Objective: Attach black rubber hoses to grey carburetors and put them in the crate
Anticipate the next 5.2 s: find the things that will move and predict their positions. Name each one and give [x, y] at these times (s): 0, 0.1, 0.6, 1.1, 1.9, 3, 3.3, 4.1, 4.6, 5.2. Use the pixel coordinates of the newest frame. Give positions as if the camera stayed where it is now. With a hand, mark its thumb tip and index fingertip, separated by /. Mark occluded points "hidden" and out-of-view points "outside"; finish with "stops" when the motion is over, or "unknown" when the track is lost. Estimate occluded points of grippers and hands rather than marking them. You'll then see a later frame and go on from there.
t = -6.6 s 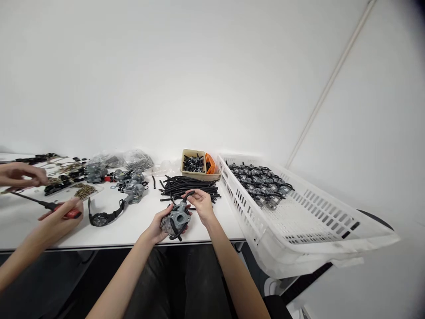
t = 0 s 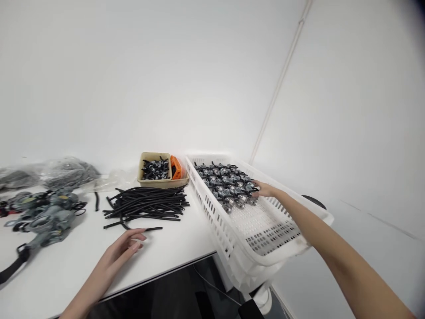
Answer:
grey carburetor: [53, 226] [53, 226] [53, 226] [53, 226] [46, 222] [119, 244] [119, 245] [133, 225] [128, 225] [126, 224]
small metal cap with black elbow: hidden hidden hidden hidden hidden hidden [152, 171] [153, 201] [135, 209] [135, 213]
left hand: [137, 239]/[145, 232] [137, 239]/[145, 232] [139, 241]/[145, 232] [119, 232]/[124, 233] [38, 236]/[28, 240] [125, 258]/[120, 221] [126, 266]/[121, 221] [144, 232]/[131, 218] [139, 228]/[125, 216] [138, 228]/[124, 216]
right hand: [249, 193]/[249, 181] [247, 186]/[248, 176] [204, 280]/[177, 279] [147, 201]/[143, 201] [154, 195]/[151, 194] [152, 173]/[145, 172] [152, 173]/[147, 175] [155, 187]/[154, 192] [138, 206]/[138, 203] [135, 210]/[135, 207]

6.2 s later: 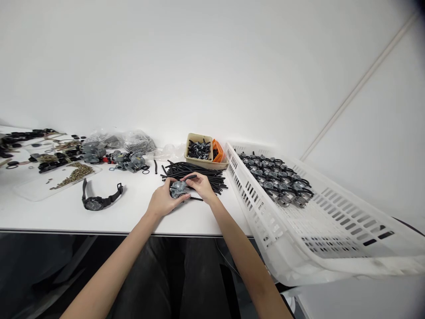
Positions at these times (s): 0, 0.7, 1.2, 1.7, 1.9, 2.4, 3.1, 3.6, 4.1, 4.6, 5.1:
right hand: [185, 181]/[185, 179] [183, 182]/[187, 180] [182, 182]/[183, 183] [184, 181]/[187, 184] [186, 185]/[190, 185] [183, 187]/[180, 179] [186, 187]/[185, 184] stops

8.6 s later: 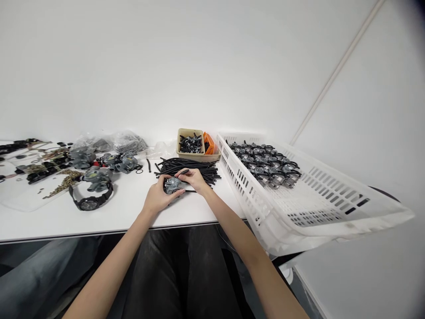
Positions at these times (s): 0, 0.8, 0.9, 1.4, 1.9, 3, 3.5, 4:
grey carburetor: [172, 185] [171, 184] [172, 184] [155, 183] [144, 180] [139, 180] [146, 179] [149, 180]
black rubber hose: [189, 191] [189, 191] [189, 191] [189, 191] [176, 182] [202, 173] [198, 166] [195, 167]
left hand: [182, 190]/[172, 178] [181, 189]/[171, 178] [181, 188]/[171, 178] [149, 174]/[154, 176] [123, 177]/[147, 172] [117, 176]/[132, 173] [131, 173]/[134, 173] [137, 173]/[141, 174]
right hand: [177, 177]/[176, 175] [178, 176]/[175, 175] [177, 176]/[174, 174] [179, 175]/[177, 175] [174, 187]/[170, 177] [191, 163]/[191, 161] [191, 162]/[191, 164] [182, 167]/[183, 167]

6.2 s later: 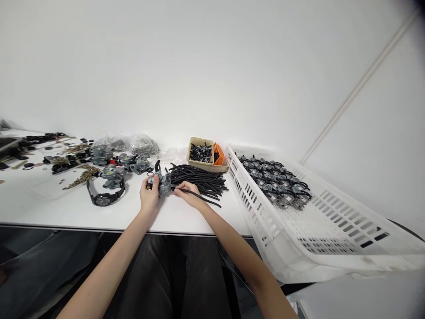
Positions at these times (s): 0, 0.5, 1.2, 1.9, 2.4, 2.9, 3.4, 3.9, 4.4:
grey carburetor: [162, 184] [163, 186] [168, 188] [172, 194] [171, 196] [172, 198] [173, 199] [173, 193] [159, 183]
black rubber hose: [198, 196] [197, 200] [182, 184] [181, 193] [180, 190] [171, 182] [157, 187] [167, 200] [171, 193]
left hand: [156, 176]/[155, 175] [158, 177]/[157, 177] [157, 175]/[167, 177] [164, 177]/[179, 180] [161, 178]/[178, 183] unknown
right hand: [175, 191]/[176, 190] [174, 192]/[177, 197] [182, 182]/[189, 181] [182, 188]/[186, 178] [181, 191]/[176, 181] [184, 194]/[176, 176] [185, 194]/[177, 175] [186, 181]/[184, 174] [173, 197]/[172, 191]

